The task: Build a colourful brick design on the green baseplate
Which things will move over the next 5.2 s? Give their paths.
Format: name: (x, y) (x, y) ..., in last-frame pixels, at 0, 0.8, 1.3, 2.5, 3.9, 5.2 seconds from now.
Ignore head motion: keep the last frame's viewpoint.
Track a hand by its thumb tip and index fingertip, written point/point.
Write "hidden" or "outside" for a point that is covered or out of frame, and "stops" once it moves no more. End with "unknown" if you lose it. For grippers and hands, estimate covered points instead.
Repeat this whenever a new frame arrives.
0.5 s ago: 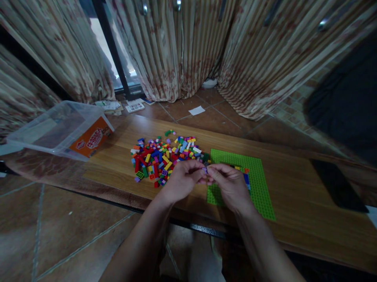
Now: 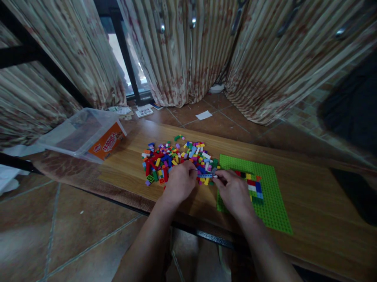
small pinkish-red brick: hidden hidden hidden hidden (221, 165) (213, 166)
left hand: (194, 171)/(197, 174) (187, 156)/(190, 158) (189, 162)/(193, 165) (197, 146)/(204, 146) (224, 167)/(220, 167) (199, 157)/(201, 158)
right hand: (215, 177)/(213, 175) (220, 175)/(216, 174) (220, 175)/(216, 174) (227, 175)/(219, 174) (223, 166)/(223, 164) (215, 167)/(210, 165)

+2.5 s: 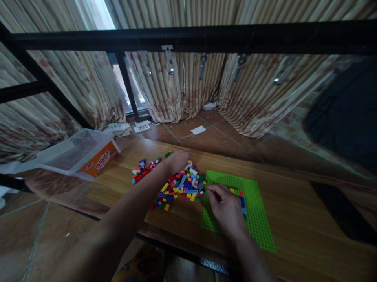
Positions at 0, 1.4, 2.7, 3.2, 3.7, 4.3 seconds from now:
small pinkish-red brick: hidden (203, 181) (198, 182) (194, 182) (196, 182) (195, 185)
left hand: (185, 163)/(192, 162) (205, 183)/(203, 183) (183, 174)/(186, 175) (196, 184)/(197, 172) (199, 182)/(199, 190) (184, 176)/(184, 181)
right hand: (210, 191)/(204, 190) (204, 182)/(205, 181) (199, 183)/(195, 181) (195, 185)/(193, 180) (196, 183)/(198, 182) (195, 183)/(194, 183)

